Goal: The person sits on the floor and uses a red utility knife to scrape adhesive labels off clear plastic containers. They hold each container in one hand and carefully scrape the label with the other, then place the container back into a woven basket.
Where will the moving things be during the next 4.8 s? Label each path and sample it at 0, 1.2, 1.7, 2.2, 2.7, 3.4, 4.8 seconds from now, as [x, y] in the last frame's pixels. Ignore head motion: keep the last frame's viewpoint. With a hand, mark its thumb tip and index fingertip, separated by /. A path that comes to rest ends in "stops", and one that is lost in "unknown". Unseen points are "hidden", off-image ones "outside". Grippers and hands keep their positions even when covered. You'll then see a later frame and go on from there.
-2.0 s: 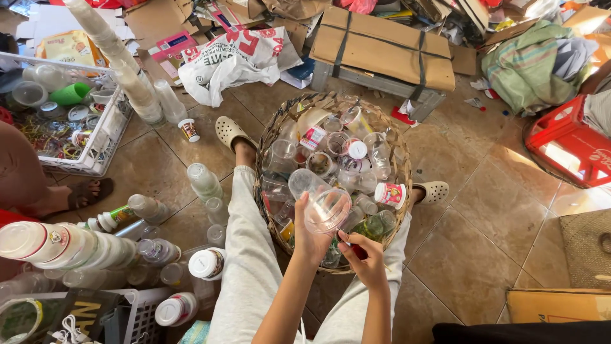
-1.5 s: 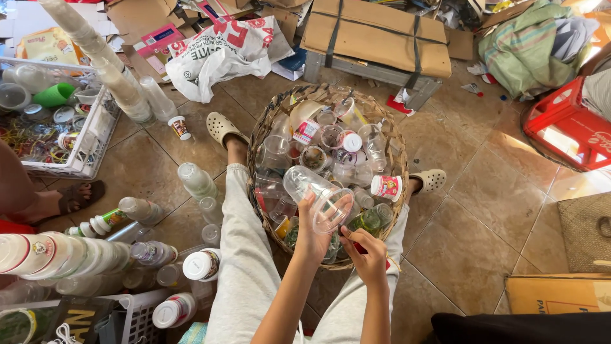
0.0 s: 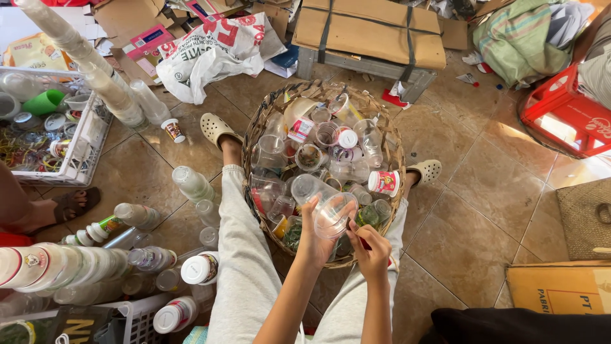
clear plastic cup: [325, 205] [304, 205] [319, 205] [330, 217] [312, 205] [323, 204] [313, 198]
red utility knife: [363, 240] [348, 243] [356, 258] [358, 260] [364, 255] [368, 256] [370, 251]
left hand: [312, 202]/[320, 194] [286, 192]/[312, 194] [313, 212]/[333, 194] [339, 240]/[316, 188] [312, 214]/[331, 193] [316, 213]/[311, 179] [320, 209]/[294, 183]
right hand: [347, 232]/[349, 224] [324, 245]/[336, 244] [338, 233]/[346, 229] [345, 230]/[355, 230] [342, 238]/[353, 222] [348, 233]/[351, 229] [353, 226]/[358, 218]

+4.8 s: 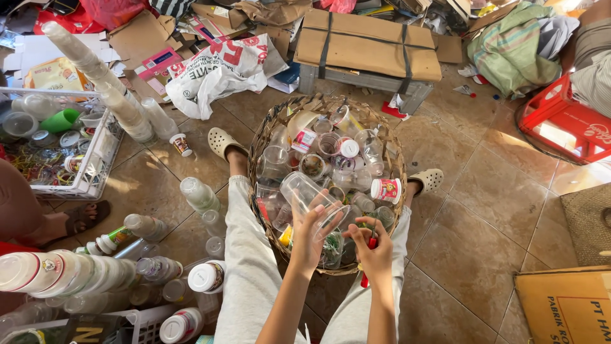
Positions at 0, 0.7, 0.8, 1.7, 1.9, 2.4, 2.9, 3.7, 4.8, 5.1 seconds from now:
clear plastic cup: [313, 202] [330, 211] [332, 209] [330, 209] [336, 209] [334, 211] [332, 210] [318, 204] [313, 207] [309, 205]
red utility knife: [369, 252] [354, 254] [357, 253] [356, 254] [365, 250] [366, 253] [365, 251] [375, 249] [359, 249] [359, 249]
left hand: [319, 211]/[294, 189] [338, 219]/[314, 197] [341, 221]/[314, 199] [338, 221]/[315, 198] [345, 223]/[317, 201] [345, 223]/[314, 200] [342, 225]/[314, 203] [323, 218]/[306, 191] [294, 205]/[314, 195] [297, 208]/[317, 186]
right hand: [353, 228]/[357, 221] [336, 243]/[339, 237] [339, 242]/[342, 238] [340, 241]/[340, 234] [350, 239]/[352, 234] [350, 241]/[351, 236] [350, 240]/[350, 232] [365, 236]/[365, 222] [338, 238]/[341, 236] [340, 244]/[335, 238]

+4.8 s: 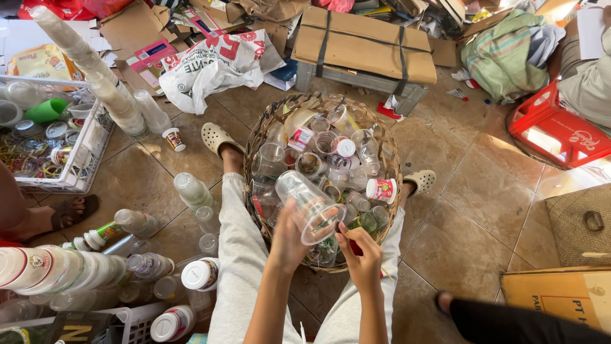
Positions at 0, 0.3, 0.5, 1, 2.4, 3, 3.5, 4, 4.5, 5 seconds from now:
clear plastic cup: [310, 205] [307, 203] [299, 205] [309, 207] [306, 206] [322, 209] [318, 211] [313, 214] [290, 210] [293, 210]
red utility knife: [356, 247] [356, 248] [349, 251] [359, 250] [356, 254] [370, 247] [363, 254] [379, 250] [365, 258] [362, 249]
left hand: [292, 203]/[311, 193] [296, 207]/[315, 185] [286, 208]/[318, 192] [298, 203]/[322, 191] [298, 209]/[317, 192] [317, 206]/[335, 200] [300, 203]/[322, 200] [292, 205]/[318, 200] [271, 195]/[296, 198] [277, 194]/[299, 198]
right hand: [336, 237]/[338, 235] [337, 243]/[333, 237] [329, 247]/[327, 241] [337, 240]/[342, 237] [333, 250]/[339, 249] [352, 234]/[355, 230] [342, 250]/[345, 246] [369, 237]/[365, 232] [363, 227]/[350, 217] [342, 231]/[344, 230]

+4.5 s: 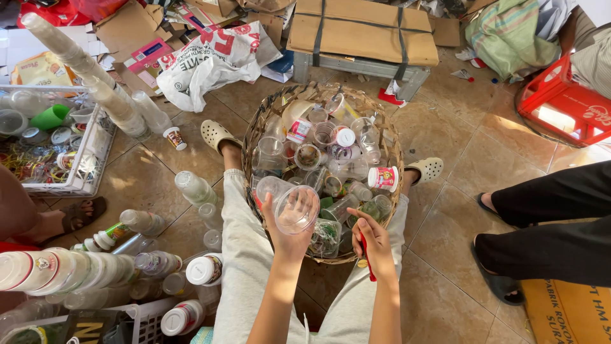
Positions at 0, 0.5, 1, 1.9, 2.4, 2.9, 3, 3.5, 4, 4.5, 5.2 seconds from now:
clear plastic cup: [288, 204] [291, 204] [300, 202] [319, 201] [320, 202] [326, 203] [326, 204] [326, 204] [308, 200] [315, 209] [321, 210]
red utility knife: [366, 250] [364, 241] [365, 237] [361, 255] [362, 259] [364, 251] [364, 251] [366, 249] [382, 245] [368, 254] [394, 253]
left hand: [267, 191]/[294, 193] [274, 190]/[297, 192] [277, 194]/[306, 188] [294, 205]/[324, 179] [296, 207]/[324, 184] [304, 208]/[330, 185] [304, 209]/[327, 185] [307, 209]/[328, 183] [287, 202]/[307, 180] [289, 202]/[316, 194] [302, 202]/[322, 196]
right hand: [363, 219]/[350, 210] [343, 224]/[345, 223] [347, 223]/[357, 206] [361, 235]/[363, 206] [359, 239]/[359, 211] [364, 235]/[366, 216] [365, 234]/[366, 215] [366, 229]/[368, 209] [376, 227]/[377, 206] [348, 249]/[350, 236] [376, 244]/[383, 234]

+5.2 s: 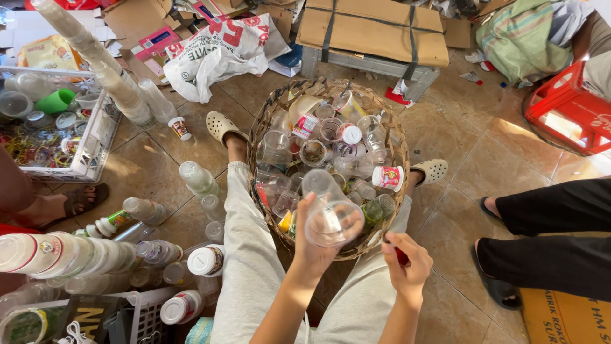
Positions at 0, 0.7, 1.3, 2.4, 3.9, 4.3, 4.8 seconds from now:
clear plastic cup: [329, 208] [331, 213] [328, 195] [312, 186] [335, 202] [338, 204] [333, 199]
red utility knife: [401, 255] [387, 256] [377, 246] [351, 243] [373, 253] [376, 254] [379, 251]
left hand: [311, 199]/[330, 194] [312, 195]/[350, 200] [309, 204]/[327, 173] [331, 227]/[314, 178] [355, 243]/[347, 193] [356, 245]/[350, 195] [354, 240]/[347, 192]
right hand: [384, 245]/[391, 235] [370, 248]/[378, 238] [361, 235]/[382, 220] [354, 228]/[357, 216] [360, 242]/[365, 233] [364, 239]/[370, 230] [359, 237]/[366, 227]

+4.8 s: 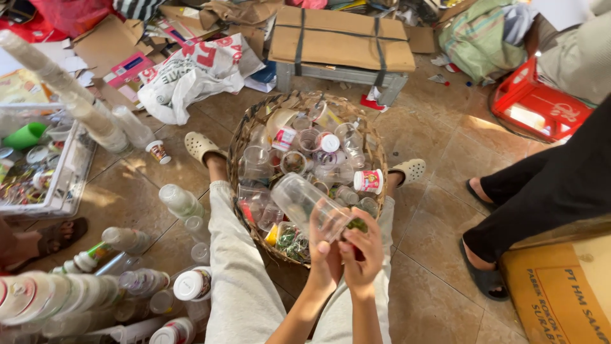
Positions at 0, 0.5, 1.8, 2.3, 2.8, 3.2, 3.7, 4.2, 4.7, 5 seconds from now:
clear plastic cup: [309, 207] [314, 206] [314, 209] [316, 207] [315, 210] [314, 208] [316, 211] [318, 212] [326, 209] [336, 203]
red utility knife: [358, 253] [356, 250] [363, 245] [359, 243] [360, 243] [354, 241] [354, 247] [358, 244] [370, 251] [375, 253]
left hand: [332, 245]/[324, 199] [331, 239]/[325, 202] [341, 238]/[324, 200] [331, 233]/[327, 204] [331, 238]/[324, 206] [326, 234]/[345, 223] [327, 237]/[334, 218] [332, 241]/[328, 212] [343, 243]/[338, 204] [339, 238]/[331, 198]
right hand: [338, 241]/[344, 231] [340, 236]/[343, 230] [346, 234]/[347, 227] [344, 230]/[344, 232] [346, 230]/[346, 229] [340, 231]/[339, 228] [339, 237]/[341, 229] [346, 231]/[341, 234] [354, 239]/[356, 235] [360, 242]/[363, 242]

